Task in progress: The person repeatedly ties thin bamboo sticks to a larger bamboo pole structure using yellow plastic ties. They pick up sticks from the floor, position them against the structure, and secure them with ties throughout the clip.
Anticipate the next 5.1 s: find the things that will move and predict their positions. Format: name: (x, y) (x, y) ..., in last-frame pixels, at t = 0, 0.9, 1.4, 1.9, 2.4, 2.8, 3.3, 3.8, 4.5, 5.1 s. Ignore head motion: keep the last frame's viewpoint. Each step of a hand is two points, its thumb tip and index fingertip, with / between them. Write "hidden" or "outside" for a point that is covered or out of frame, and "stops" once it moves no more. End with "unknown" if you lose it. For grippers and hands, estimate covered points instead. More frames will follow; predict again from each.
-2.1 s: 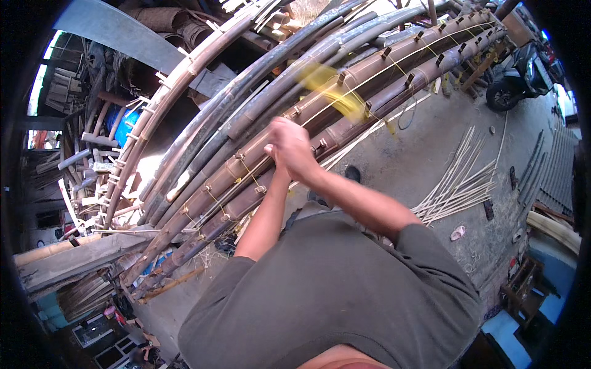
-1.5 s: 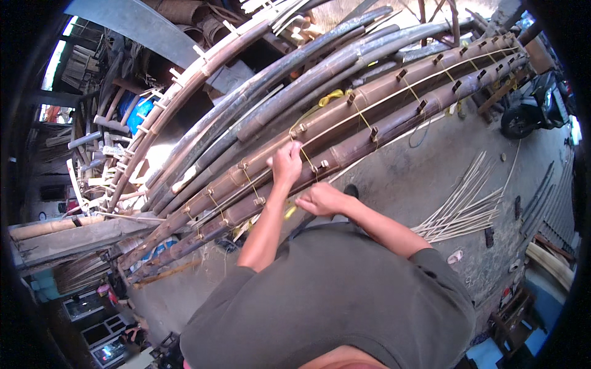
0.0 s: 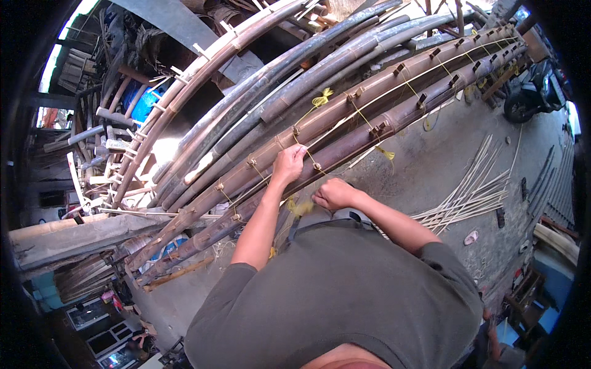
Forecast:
thin bamboo stick: (328, 132) (305, 149) (321, 138) (316, 140) (316, 140) (311, 142) (308, 144) (305, 146) (308, 138) (308, 138)
yellow string tie: (260, 175) (260, 175) (224, 145) (266, 175) (234, 198) hidden hidden hidden hidden hidden
yellow string tie: hidden hidden hidden hidden hidden (163, 185) (236, 201) (227, 204) (243, 192) (228, 200)
left hand: (303, 149)/(303, 151) (260, 180)/(260, 181) (267, 175)/(270, 173) (242, 126)/(246, 125) (229, 200)/(231, 198) (237, 197)/(241, 193) (236, 199)/(243, 197) (238, 198)/(244, 197) (227, 152)/(231, 153) (220, 153)/(222, 149)
right hand: (313, 199)/(325, 199) (281, 191)/(276, 193) (229, 150)/(238, 162) (273, 224)/(284, 224) (250, 216)/(245, 219) (209, 177)/(224, 166) (227, 202)/(239, 190) (206, 181)/(209, 188) (277, 233)/(286, 234) (361, 140)/(365, 136)

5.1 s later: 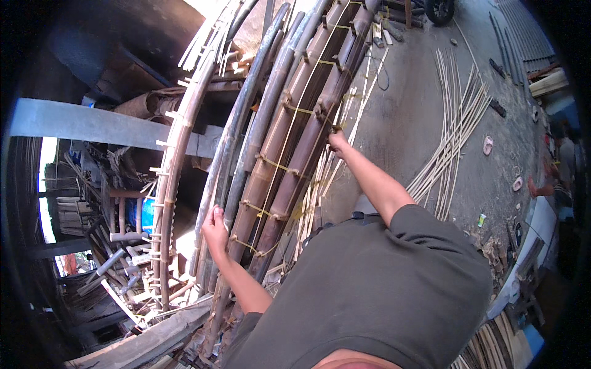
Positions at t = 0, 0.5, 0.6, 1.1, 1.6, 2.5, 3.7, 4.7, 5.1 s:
thin bamboo stick: hidden hidden hidden hidden hidden (463, 96) (353, 16) outside outside
left hand: (217, 210)/(218, 207) (527, 128)/(527, 65) unknown
right hand: (327, 133)/(329, 128) (361, 147)/(365, 135) (374, 134)/(379, 126) (429, 186)/(427, 193) (438, 150)/(435, 155) (470, 140)/(471, 143) (353, 7)/(350, 12) (442, 6)/(440, 9) outside/(431, 1)

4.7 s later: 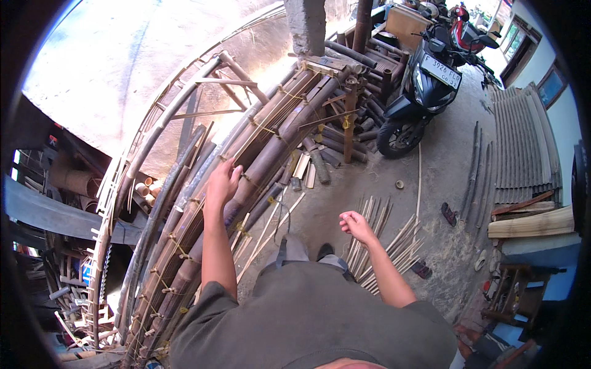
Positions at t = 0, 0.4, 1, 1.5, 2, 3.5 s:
thin bamboo stick: (214, 189) (238, 155) (245, 145) (251, 135) (248, 139) (275, 107)
yellow string tie: hidden (292, 97) (292, 97) (287, 80) (222, 99) (290, 95)
yellow string tie: hidden hidden (344, 112) (344, 112) hidden (313, 79)
left hand: (239, 168)/(234, 160) (266, 116)/(266, 115) (284, 108)/(284, 109) (292, 109)/(286, 106) (288, 108)/(288, 109) (312, 82)/(312, 87)
right hand: (345, 215)/(340, 217) (345, 188)/(341, 191) (322, 130)/(321, 135) (290, 87)/(291, 93) (281, 88)/(293, 96) (322, 78)/(328, 83)

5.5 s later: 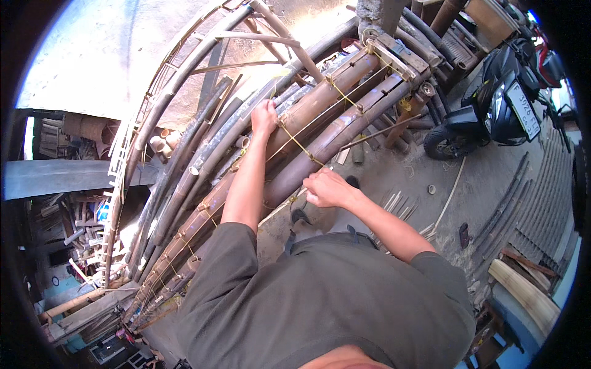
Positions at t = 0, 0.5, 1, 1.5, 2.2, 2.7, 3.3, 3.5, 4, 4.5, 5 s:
thin bamboo stick: hidden (215, 211) (214, 213) (242, 188) (194, 233) (204, 226) (213, 214) (213, 214) (227, 198) (237, 188) (237, 188)
yellow string tie: hidden (316, 190) (255, 230) (252, 187) (255, 179) (255, 179) hidden hidden hidden hidden hidden
yellow string tie: hidden (210, 223) (210, 223) (178, 212) (138, 196) (221, 222) (215, 216) (215, 216) (215, 216) (215, 216) hidden
yellow string tie: hidden hidden hidden hidden (188, 246) (188, 246) (188, 246) (188, 246) (162, 232) (187, 247) (202, 228)
left hand: (270, 102)/(271, 104) (254, 179)/(251, 173) (250, 179)/(254, 178) (230, 137)/(230, 134) (220, 211)/(218, 203) (214, 208)/(219, 206) (188, 192)/(188, 186) (194, 235)/(195, 231) (193, 233)/(197, 229) (172, 198)/(176, 196) (176, 195)/(178, 194)
right hand: (308, 199)/(310, 192) (252, 186)/(247, 191) (243, 221)/(258, 220) (279, 214)/(279, 201) (182, 214)/(188, 219) (227, 256)/(239, 254) (212, 270)/(213, 267) (210, 250)/(207, 253) (163, 239)/(175, 243) (192, 272)/(197, 269) (250, 238)/(246, 236)

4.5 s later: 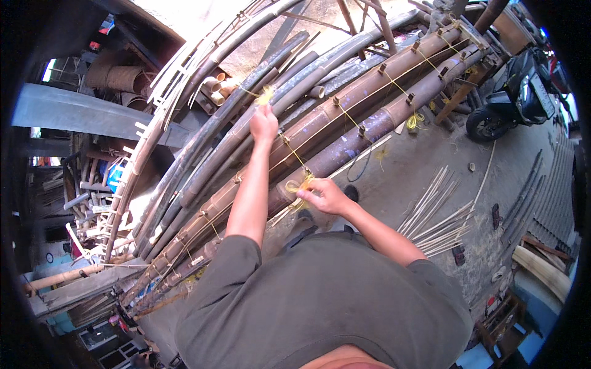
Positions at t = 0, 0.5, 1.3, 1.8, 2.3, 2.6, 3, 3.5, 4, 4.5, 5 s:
thin bamboo stick: (297, 149) (297, 149) (297, 149) (251, 185) (251, 189) (268, 174) (239, 197) (200, 227) (226, 207) (226, 203) (202, 229)
yellow string tie: hidden hidden hidden hidden hidden hidden hidden (189, 246) (189, 246) (205, 253) (223, 259)
yellow string tie: hidden (255, 197) (255, 197) (230, 128) (231, 176) (254, 202) (254, 191) (250, 192) (250, 192) hidden hidden
yellow string tie: hidden hidden hidden (211, 226) (211, 226) (211, 226) (182, 230) (152, 234) (216, 230) (213, 225) (201, 234)
left hand: (271, 105)/(273, 107) (256, 119)/(259, 117) (256, 189)/(253, 184) (252, 182)/(254, 177) (252, 184)/(255, 184) (241, 176)/(249, 176) (226, 155)/(228, 153) (224, 213)/(222, 205) (218, 211)/(221, 210) (206, 176)/(208, 175) (201, 238)/(199, 230)
right hand: (301, 193)/(303, 193) (354, 168)/(351, 165) (286, 203)/(274, 209) (210, 187)/(202, 181) (227, 183)/(235, 194) (254, 234)/(266, 237) (256, 240)/(257, 233) (181, 218)/(186, 222) (225, 262)/(238, 261) (230, 260)/(232, 254) (181, 257)/(180, 259)

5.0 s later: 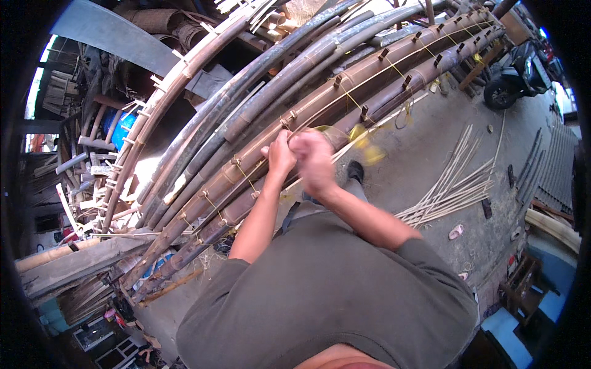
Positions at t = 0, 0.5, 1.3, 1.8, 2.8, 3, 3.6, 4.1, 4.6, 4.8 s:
thin bamboo stick: (291, 136) (287, 137) (276, 149) (266, 158) (250, 172) (250, 172) (270, 157) (274, 159) (274, 159) (265, 168)
yellow string tie: (362, 143) (312, 172) (296, 139) (296, 139) (296, 139) (296, 139) (296, 139) (296, 139) hidden hidden
yellow string tie: (247, 178) (247, 178) (247, 178) (175, 180) (248, 178) stops
yellow string tie: hidden hidden hidden hidden hidden (224, 200) (196, 182) (219, 204) (199, 221) hidden
left hand: (296, 142)/(288, 135) (289, 134)/(291, 137) (244, 120)/(242, 118) (252, 181)/(249, 171) (230, 134)/(232, 136) (209, 189)/(211, 189) (220, 202)/(224, 200) (192, 159)/(198, 157) (181, 202)/(185, 200) (202, 229)/(202, 223)
right hand: (304, 137)/(297, 144) (281, 148)/(296, 157) (289, 206)/(288, 199) (210, 167)/(220, 168) (255, 225)/(255, 219) (238, 228)/(234, 229) (185, 193)/(198, 199) (220, 248)/(227, 245) (224, 241)/(221, 252) (202, 228)/(197, 233)

